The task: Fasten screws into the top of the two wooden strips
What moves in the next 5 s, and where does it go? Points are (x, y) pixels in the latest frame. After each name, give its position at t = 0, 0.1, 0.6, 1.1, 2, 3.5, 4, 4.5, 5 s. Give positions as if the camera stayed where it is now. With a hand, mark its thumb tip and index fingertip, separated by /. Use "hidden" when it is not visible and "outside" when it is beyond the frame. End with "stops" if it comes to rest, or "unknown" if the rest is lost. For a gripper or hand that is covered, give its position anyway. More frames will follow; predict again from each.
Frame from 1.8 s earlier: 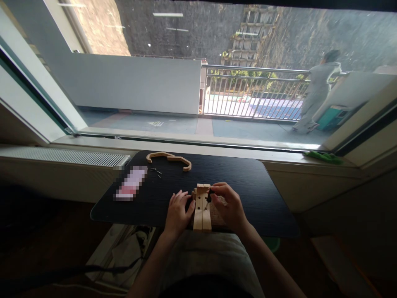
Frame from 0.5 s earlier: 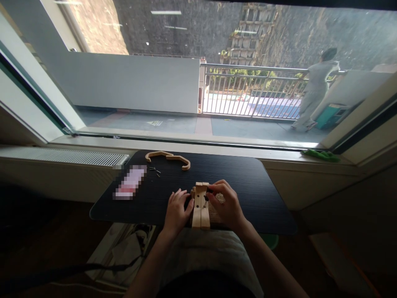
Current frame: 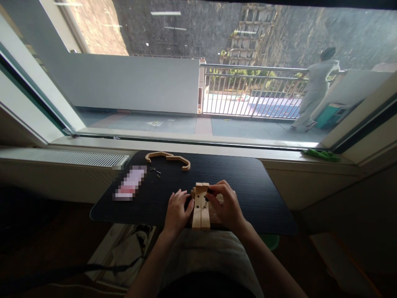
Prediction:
left hand: (191, 200)/(191, 197) (191, 200)/(191, 197) (191, 200)/(191, 197) (191, 200)/(191, 197) (191, 200)/(191, 196) (191, 200)/(192, 197) (191, 200)/(191, 197) (179, 209)/(182, 209) (196, 259)/(200, 253)

